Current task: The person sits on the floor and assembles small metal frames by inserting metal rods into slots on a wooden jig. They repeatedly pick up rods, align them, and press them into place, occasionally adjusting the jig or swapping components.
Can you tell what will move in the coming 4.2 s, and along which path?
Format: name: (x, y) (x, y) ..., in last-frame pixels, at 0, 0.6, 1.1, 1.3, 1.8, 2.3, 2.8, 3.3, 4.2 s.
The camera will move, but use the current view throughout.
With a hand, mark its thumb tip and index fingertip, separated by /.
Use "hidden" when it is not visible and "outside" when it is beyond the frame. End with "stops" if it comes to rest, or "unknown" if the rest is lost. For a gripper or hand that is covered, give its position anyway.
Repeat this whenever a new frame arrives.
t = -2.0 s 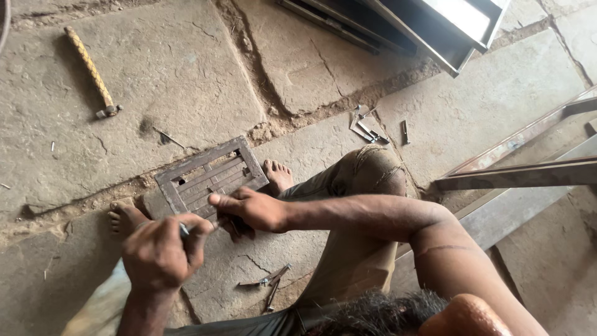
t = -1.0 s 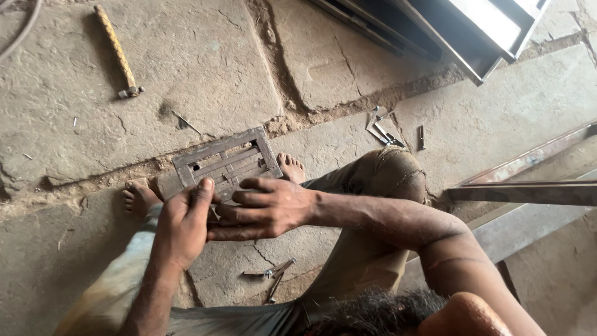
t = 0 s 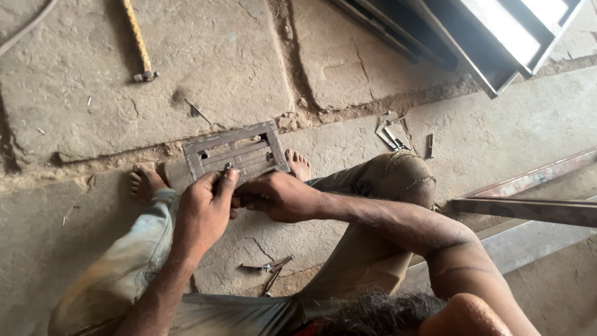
T-handle tap wrench: (250, 202) (254, 198) (258, 198) (263, 193) (257, 196) (257, 198) (260, 199) (261, 194) (269, 207)
flat metal strip with bolt: (229, 181) (239, 181) (240, 182) (247, 183) (240, 181) (241, 182) (245, 183) (240, 189) (251, 186)
left hand: (235, 176)/(235, 190) (245, 179)/(240, 187) (245, 183)/(241, 187) (249, 185)/(239, 187) (243, 179)/(235, 181) (245, 181)/(243, 183) (245, 184)/(247, 194) (238, 182)/(250, 188) (242, 184)/(257, 196)
right hand: (243, 213)/(238, 202) (250, 207)/(248, 176) (254, 211)/(245, 204) (255, 207)/(257, 190) (248, 203)/(256, 184) (248, 206)/(246, 183) (255, 212)/(246, 208) (256, 204)/(252, 184) (272, 222)/(261, 221)

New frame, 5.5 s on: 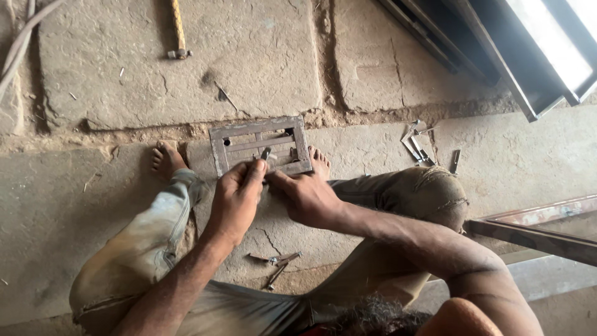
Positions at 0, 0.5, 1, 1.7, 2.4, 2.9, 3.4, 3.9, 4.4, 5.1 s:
T-handle tap wrench: (280, 189) (283, 196) (277, 187) (281, 190) (285, 186) (267, 170) (276, 182) (284, 190) stops
flat metal strip with bolt: (263, 166) (270, 172) (261, 167) (261, 170) (255, 161) (231, 153) (252, 157) (268, 167) stops
left hand: (260, 167)/(270, 178) (269, 173)/(273, 189) (257, 160)/(272, 171) (254, 169)/(272, 181) (246, 159)/(264, 169) (224, 150)/(245, 161) (241, 154)/(261, 166) (264, 168)/(277, 176) stops
right hand: (281, 194)/(273, 178) (267, 219)/(263, 212) (270, 187)/(269, 178) (278, 205)/(270, 177) (280, 205)/(259, 188) (291, 171)/(281, 144) (295, 200)/(269, 164) (275, 205)/(271, 189) (277, 203)/(282, 185) (270, 209)/(267, 190)

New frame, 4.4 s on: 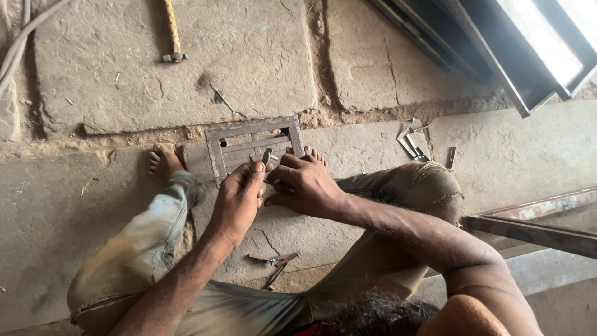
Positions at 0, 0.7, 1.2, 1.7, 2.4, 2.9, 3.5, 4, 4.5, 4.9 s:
T-handle tap wrench: (282, 188) (281, 191) (284, 191) (282, 186) (287, 173) hidden hidden hidden hidden (418, 116)
flat metal strip with bolt: (264, 167) (266, 169) (265, 170) (258, 169) (246, 168) (236, 202) (225, 238) stops
flat metal strip with bolt: hidden hidden hidden hidden hidden hidden hidden (408, 193) (436, 172) (369, 103)
left hand: (260, 168)/(275, 172) (260, 168)/(274, 174) (261, 168)/(272, 177) (258, 171)/(271, 168) (251, 165)/(260, 166) (280, 217)/(275, 195) (274, 219)/(273, 205) (276, 231)/(273, 218) (275, 229)/(275, 218) (299, 167)/(296, 138)
right hand: (273, 202)/(278, 184) (266, 208)/(262, 189) (268, 201)/(264, 193) (270, 197)/(276, 181) (283, 173)/(288, 165) (461, 65)/(463, 61) (417, 176)/(426, 175) (408, 181)/(410, 186) (430, 178)/(422, 175) (415, 126)/(412, 117)

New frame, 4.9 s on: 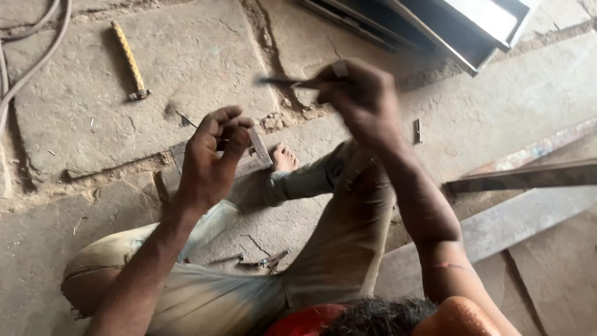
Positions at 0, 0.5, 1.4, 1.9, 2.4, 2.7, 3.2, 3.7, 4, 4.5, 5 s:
T-handle tap wrench: (322, 84) (225, 148) (221, 138) (215, 138) (219, 145) (219, 144) (219, 144) (221, 137) (221, 138) stops
flat metal strip with bolt: (284, 82) (194, 139) (199, 140) (198, 138) (201, 141) (203, 139) (205, 139) (204, 135) (204, 134) (198, 124) (198, 123)
left hand: (241, 139)/(239, 121) (195, 136)/(203, 139) (206, 140)/(209, 132) (203, 138)/(213, 134) (205, 142)/(215, 139) (205, 141)/(214, 136) (207, 137)/(217, 138) (211, 135)/(207, 123) (211, 138)/(206, 122) (218, 154)/(197, 115) (231, 162)/(196, 117)
right hand: (322, 92)/(318, 86) (216, 153)/(223, 144) (224, 148)/(212, 141) (221, 149)/(206, 139) (221, 156)/(210, 145) (223, 155)/(209, 144) (225, 156)/(213, 146) (227, 151)/(217, 142) (226, 149)/(217, 140) (225, 139)/(218, 135) (228, 145)/(225, 142)

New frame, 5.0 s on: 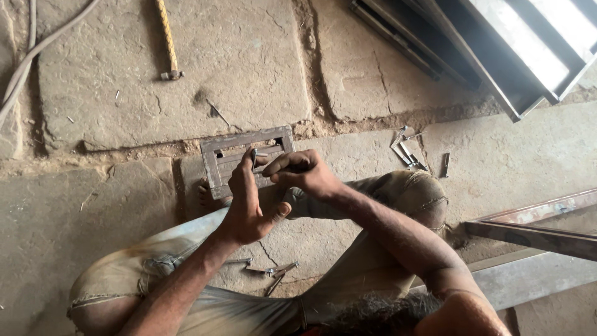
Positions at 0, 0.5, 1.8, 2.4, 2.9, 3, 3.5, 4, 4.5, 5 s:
T-handle tap wrench: (273, 168) (281, 172) (269, 181) (275, 172) (279, 165) (279, 172) (284, 186) (269, 187) (261, 196) (255, 194)
flat metal strip with bolt: (254, 161) (264, 176) (249, 171) (255, 172) (260, 173) (261, 161) (289, 187) (254, 180) (249, 200) (237, 182)
left hand: (286, 212)/(250, 152) (282, 220)/(266, 163) (264, 187)/(259, 159) (287, 237)/(281, 203) (247, 173)/(250, 141) (252, 166)/(257, 149) (302, 216)/(285, 168) (250, 161)/(256, 172) (265, 197)/(257, 191) (221, 162)/(231, 180)
right hand: (275, 181)/(272, 175) (281, 169)/(277, 166) (275, 199)/(267, 186) (281, 197)/(277, 199) (287, 176)/(281, 169) (285, 188)/(277, 178) (281, 182)/(278, 183) (268, 201)/(269, 194) (261, 204)/(251, 200) (254, 215)/(254, 199)

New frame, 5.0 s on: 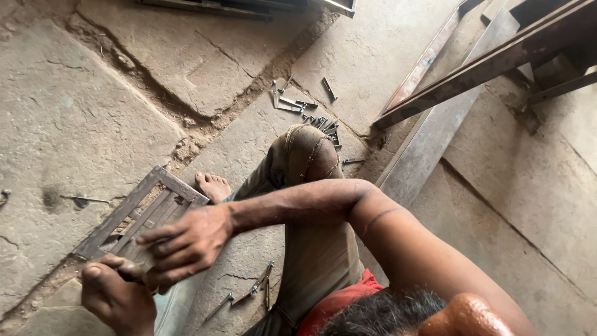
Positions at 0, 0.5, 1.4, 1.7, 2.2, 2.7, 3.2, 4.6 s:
T-handle tap wrench: (149, 271) (176, 260) (145, 237) (140, 259) (154, 253) (149, 264) (151, 247) (145, 258)
flat metal strip with bolt: (126, 271) (161, 268) (121, 244) (115, 248) (128, 260) (124, 251) (128, 246) (125, 252)
left hand: (86, 272)/(119, 272) (143, 269)/(136, 274) (111, 251)/(120, 252) (89, 252)/(116, 246) (124, 252)/(124, 245) (99, 248)/(127, 239) (116, 250)/(122, 253) (96, 246)/(132, 236)
right hand: (167, 286)/(148, 279) (145, 247)/(156, 266) (140, 234)/(138, 222) (162, 284)/(133, 257) (142, 256)/(156, 270) (182, 283)/(146, 264) (145, 246)/(154, 257) (163, 261)/(148, 260)

